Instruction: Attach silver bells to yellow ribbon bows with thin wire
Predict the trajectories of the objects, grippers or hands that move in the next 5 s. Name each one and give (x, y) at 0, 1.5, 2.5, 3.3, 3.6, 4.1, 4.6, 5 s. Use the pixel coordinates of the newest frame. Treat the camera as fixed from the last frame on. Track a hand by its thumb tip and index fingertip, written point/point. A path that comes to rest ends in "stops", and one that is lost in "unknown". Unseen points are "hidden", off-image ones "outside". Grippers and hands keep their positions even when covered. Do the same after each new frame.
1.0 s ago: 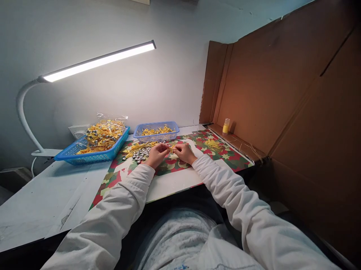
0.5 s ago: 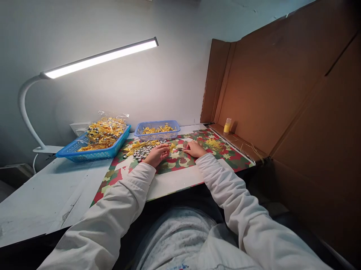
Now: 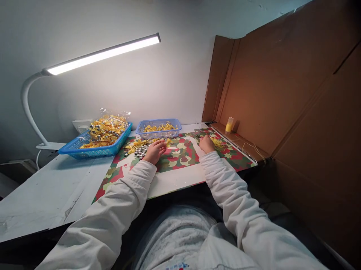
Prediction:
yellow ribbon bow with bell: (168, 142) (170, 142) (171, 145) (174, 151) (175, 152) (174, 152) stops
red-handled thread snips: hidden (181, 144) (186, 135) (183, 141) (182, 143) (188, 138) (186, 144) hidden
left hand: (166, 143)/(163, 141) (171, 146)/(165, 145) (171, 147)/(166, 145) (175, 155)/(170, 150) stops
right hand: (201, 139)/(202, 138) (176, 144)/(180, 147) (183, 139)/(188, 141) unknown

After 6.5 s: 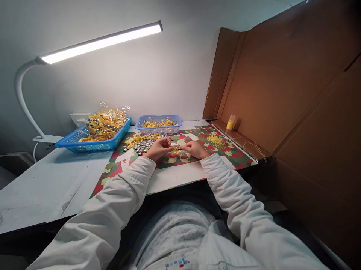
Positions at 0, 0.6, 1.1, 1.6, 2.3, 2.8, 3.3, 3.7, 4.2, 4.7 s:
yellow ribbon bow with bell: (174, 146) (174, 146) (173, 144) (171, 142) (172, 143) (168, 140) (169, 140) stops
red-handled thread snips: hidden hidden hidden (191, 139) (183, 138) (186, 136) (177, 143) stops
left hand: (176, 150)/(169, 146) (176, 151)/(169, 146) (175, 148)/(168, 145) (173, 145)/(170, 143) (173, 146)/(170, 143) (170, 142)/(165, 140) stops
right hand: (179, 146)/(191, 151) (178, 146)/(190, 151) (182, 140)/(192, 147) (180, 142)/(180, 139) (177, 143)/(179, 146) (184, 139)/(186, 140) (176, 144)/(180, 148) stops

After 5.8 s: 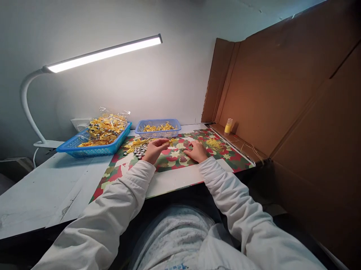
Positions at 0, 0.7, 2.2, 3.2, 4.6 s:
yellow ribbon bow with bell: (171, 141) (175, 151) (176, 150) (175, 149) (175, 147)
left hand: (172, 145)/(169, 142) (176, 151)/(173, 150) stops
right hand: (184, 151)/(188, 148) (175, 152)/(177, 151) (179, 150)/(180, 153) (176, 151)/(177, 148) (173, 150)/(175, 149)

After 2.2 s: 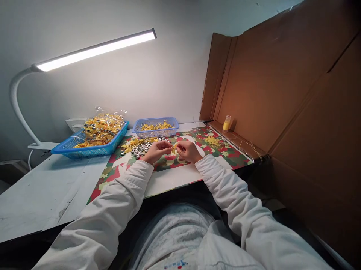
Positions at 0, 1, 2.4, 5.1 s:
yellow ribbon bow with bell: (174, 149) (173, 147) (173, 145) (143, 119)
left hand: (175, 149)/(173, 148) (174, 149)/(172, 146) (174, 148)/(172, 147) (151, 123)/(144, 114)

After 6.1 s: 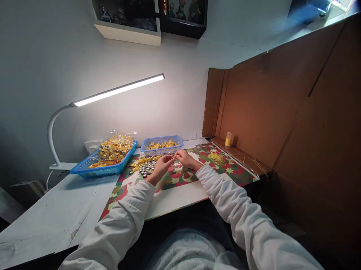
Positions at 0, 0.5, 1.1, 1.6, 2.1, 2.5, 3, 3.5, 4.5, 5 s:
red-handled thread snips: hidden hidden (197, 169) (197, 169) (195, 169) (193, 169) (191, 168) (184, 155) (187, 157) (187, 157)
thin wire strand: (174, 157) (174, 157) (171, 162) (169, 165) (171, 161) (173, 158) (172, 118) (157, 121) (168, 134) (163, 153)
left hand: (177, 160)/(175, 159) (169, 157)/(169, 158) (168, 158)/(169, 158) (166, 157)/(166, 159) (165, 163)/(165, 162) (171, 158)/(168, 164) (174, 113)/(172, 119) (155, 116)/(152, 122) (165, 127)/(162, 135) (165, 149)/(159, 155)
right hand: (175, 156)/(175, 159) (180, 154)/(179, 159) (173, 164)/(174, 165) (168, 168)/(170, 170) (176, 160)/(176, 163) (176, 158)/(177, 160) (190, 170)/(195, 166) (179, 157)/(183, 155) (173, 139)/(172, 135) (162, 157)/(163, 157)

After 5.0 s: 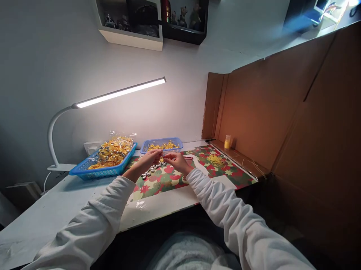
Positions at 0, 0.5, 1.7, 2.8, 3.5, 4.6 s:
thin wire strand: (163, 154) (167, 159) (166, 165) stops
left hand: (165, 150)/(159, 156) (165, 156)/(165, 157) (168, 166)/(165, 168) (165, 164)/(165, 168) (165, 166)/(165, 167) (165, 161)/(160, 167)
right hand: (162, 158)/(162, 159) (169, 161)/(167, 163) (165, 168)/(169, 167) (168, 165)/(169, 167) (167, 166)/(167, 167) (166, 169)/(169, 170)

